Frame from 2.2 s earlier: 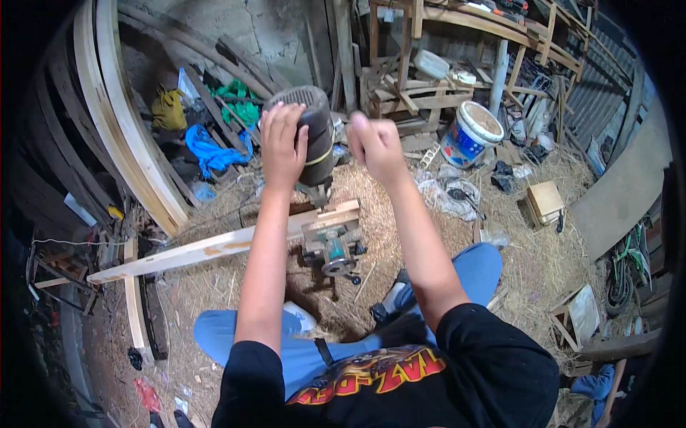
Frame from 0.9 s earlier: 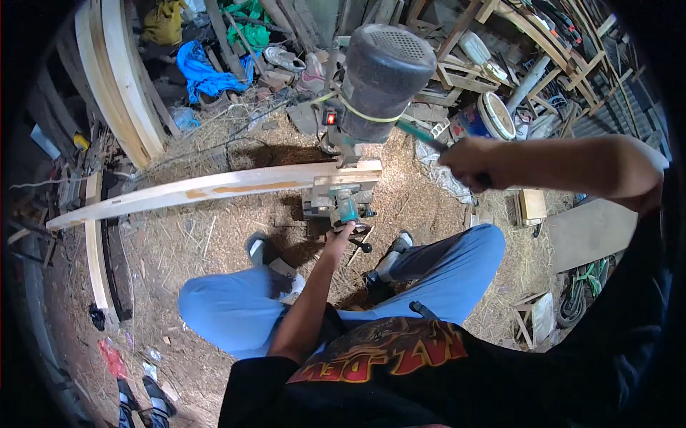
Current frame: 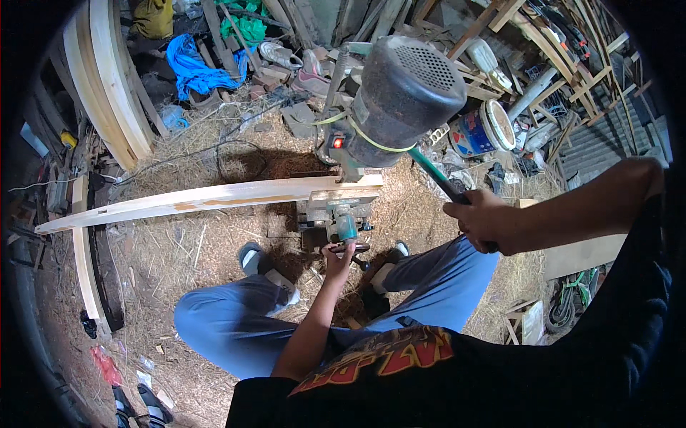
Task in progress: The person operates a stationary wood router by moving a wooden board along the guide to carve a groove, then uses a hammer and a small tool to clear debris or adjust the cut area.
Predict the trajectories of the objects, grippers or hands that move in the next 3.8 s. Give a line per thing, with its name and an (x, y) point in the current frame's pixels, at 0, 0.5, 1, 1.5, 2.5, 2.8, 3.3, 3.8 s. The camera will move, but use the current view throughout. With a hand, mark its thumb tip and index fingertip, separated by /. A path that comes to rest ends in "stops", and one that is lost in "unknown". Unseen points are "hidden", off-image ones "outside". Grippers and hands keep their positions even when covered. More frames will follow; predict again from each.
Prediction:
green feed lever with black grip: (450, 193) (452, 208) (464, 222) (483, 229) (520, 93) stops
left hand: (352, 244)/(337, 245) (358, 244)/(341, 243) (352, 244)/(347, 239) (350, 243)/(345, 240) (337, 244)/(337, 237) (340, 245)/(339, 239) stops
right hand: (443, 208)/(456, 218) (444, 221)/(454, 233) (468, 200)/(449, 191) (491, 240)/(466, 243) (356, 238)/(342, 245) (353, 239)/(353, 247) (355, 243)/(359, 250) (359, 248)/(359, 251)

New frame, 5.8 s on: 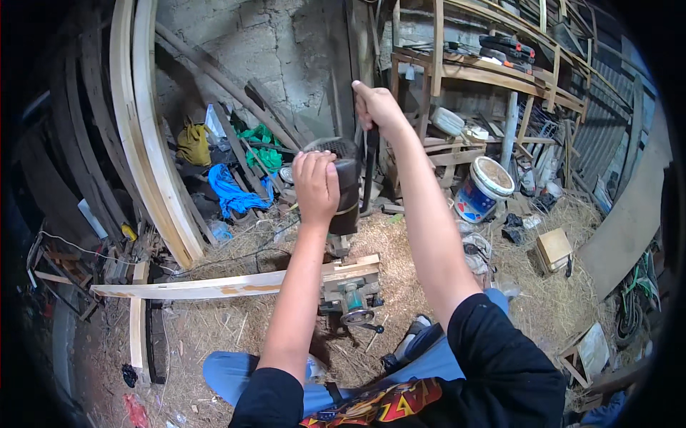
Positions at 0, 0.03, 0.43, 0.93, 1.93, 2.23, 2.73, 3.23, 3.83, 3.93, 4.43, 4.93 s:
green feed lever with black grip: (371, 150) (372, 152) (392, 233) (389, 233) (393, 240) (389, 248) (392, 256) (391, 251) (367, 164) stops
left hand: (332, 164)/(334, 159) (331, 164)/(333, 159) (335, 176)/(336, 169) (341, 292)/(329, 281) (364, 315)/(355, 320) (363, 315)/(351, 320) (356, 316)/(356, 310) stops
right hand: (355, 84)/(361, 111) (357, 87)/(364, 115) (404, 231)/(402, 260) (386, 185)/(387, 225) (390, 252)/(403, 256) (386, 262)/(401, 268) (375, 248)/(370, 237) (428, 251)/(401, 269) (391, 186)/(380, 173) (383, 241)/(379, 240) (375, 315)/(373, 324) (368, 324)/(373, 330)

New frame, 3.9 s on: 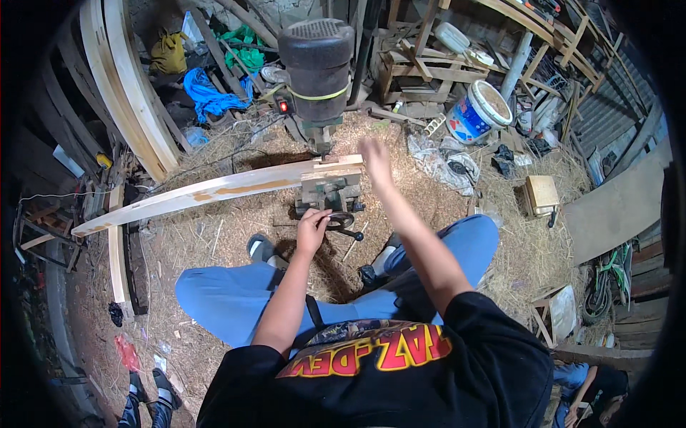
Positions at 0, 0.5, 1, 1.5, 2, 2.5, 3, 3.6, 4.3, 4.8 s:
green feed lever with black grip: (366, 43) (366, 43) (366, 43) (366, 43) (366, 43) (366, 43) (366, 43) (364, 73) (376, 115) (380, 120)
left hand: (327, 218)/(329, 210) (329, 220)/(330, 212) (327, 219)/(329, 212) (327, 220)/(330, 212) (328, 221)/(331, 213) (325, 186)/(324, 174) (333, 57)/(326, 35) (317, 65)/(323, 43) (316, 114)/(312, 88) (334, 218)/(325, 222)
right hand: (367, 139)/(362, 138) (352, 221)/(350, 231) (344, 230)/(350, 238) (348, 232)/(354, 239) (349, 233)/(356, 240) (356, 208)/(357, 210) outside/(373, 4) (367, 18)/(369, 43) (388, 117)/(384, 140) (349, 71)/(352, 125)

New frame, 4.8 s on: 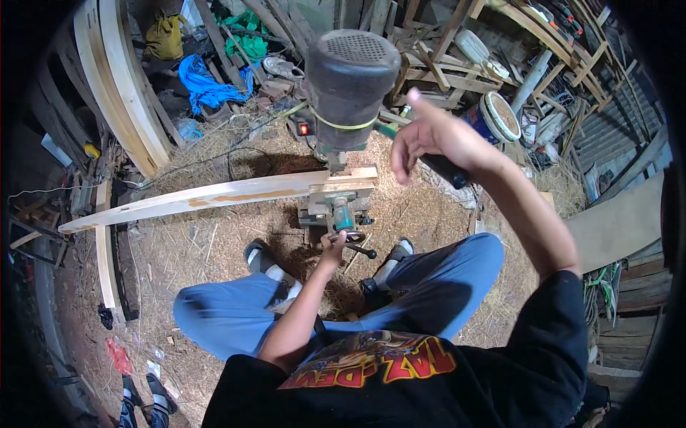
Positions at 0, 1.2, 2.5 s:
green feed lever with black grip: (429, 158) (417, 177) (413, 53)
left hand: (343, 233)/(331, 234) (357, 243)/(344, 237) (334, 235)/(331, 230)
right hand: (407, 98)/(397, 160) (407, 188)/(416, 194) (450, 58)/(432, 39)

